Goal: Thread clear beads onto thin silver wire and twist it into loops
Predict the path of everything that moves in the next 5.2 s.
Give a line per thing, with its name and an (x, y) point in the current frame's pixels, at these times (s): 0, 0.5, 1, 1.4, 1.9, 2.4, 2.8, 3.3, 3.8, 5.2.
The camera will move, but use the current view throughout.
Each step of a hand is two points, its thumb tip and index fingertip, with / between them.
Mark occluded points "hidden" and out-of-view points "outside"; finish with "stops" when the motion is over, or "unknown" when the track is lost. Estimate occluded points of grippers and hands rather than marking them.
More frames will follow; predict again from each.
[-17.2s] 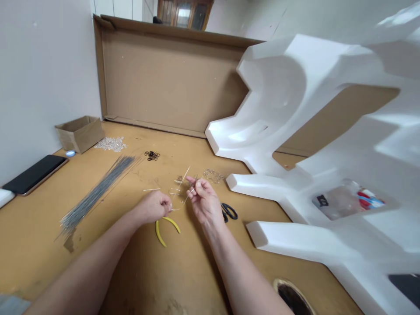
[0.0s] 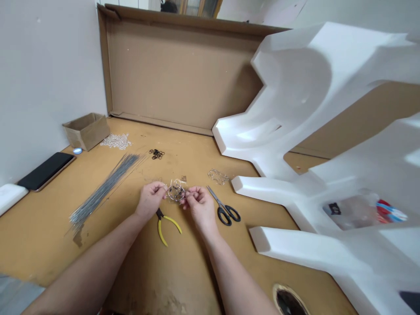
thin silver wire: (167, 189) (168, 189) (169, 189) (169, 189) (169, 190) (174, 198) (175, 197) (171, 197) (167, 184) (172, 191)
tangled cluster of silver metal findings: (177, 192) (175, 193) (176, 192) (176, 191) (204, 173) stops
left hand: (167, 187)/(166, 194) (167, 186)/(167, 193) (169, 187)/(168, 194) (168, 185)/(168, 189) (169, 186)/(168, 191) (173, 191)/(172, 196) (174, 189)/(173, 192) (169, 184)/(166, 187) (158, 178)/(157, 179) (162, 179)/(167, 181)
right hand: (185, 192)/(190, 191) (183, 192)/(188, 192) (184, 193)/(190, 193) (185, 194)/(191, 192) (206, 182)/(211, 185) (181, 190)/(179, 195) (182, 192)/(182, 195) (181, 193)/(181, 195) (187, 191)/(186, 193) (197, 185)/(199, 186)

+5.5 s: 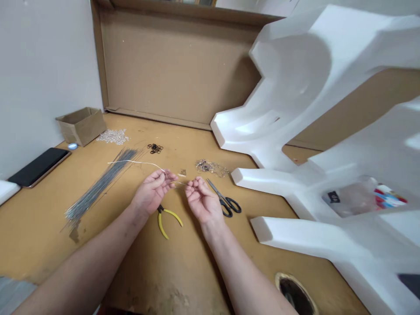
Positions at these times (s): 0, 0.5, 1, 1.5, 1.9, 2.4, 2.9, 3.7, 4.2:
thin silver wire: (161, 170) (156, 174) (167, 181) (168, 182) (169, 182) (177, 184) (178, 189) (177, 196) (176, 198)
left hand: (166, 174)/(168, 172) (157, 172)/(160, 172) (155, 173)/(157, 172) (150, 173)/(152, 173) (151, 171)/(153, 171) (164, 182)/(166, 185) (172, 189)/(175, 192) (175, 201)/(177, 209) (174, 203)/(174, 210)
right hand: (195, 178)/(200, 178) (194, 180)/(195, 180) (194, 178)/(200, 179) (195, 181)/(202, 182) (194, 181)/(198, 182) (196, 181)/(197, 182) (184, 188)/(186, 191) (176, 195)/(178, 196) (177, 198)/(178, 199)

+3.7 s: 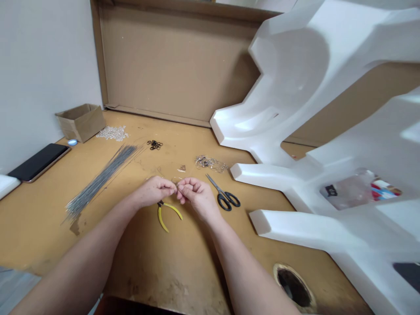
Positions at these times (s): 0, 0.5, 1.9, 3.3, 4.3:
thin silver wire: (177, 187) (177, 189) (178, 184) (170, 175) (171, 179)
left hand: (175, 192)/(177, 200) (175, 194)/(175, 201) (173, 188)/(170, 192) (165, 177)/(159, 178) (167, 182)/(163, 181)

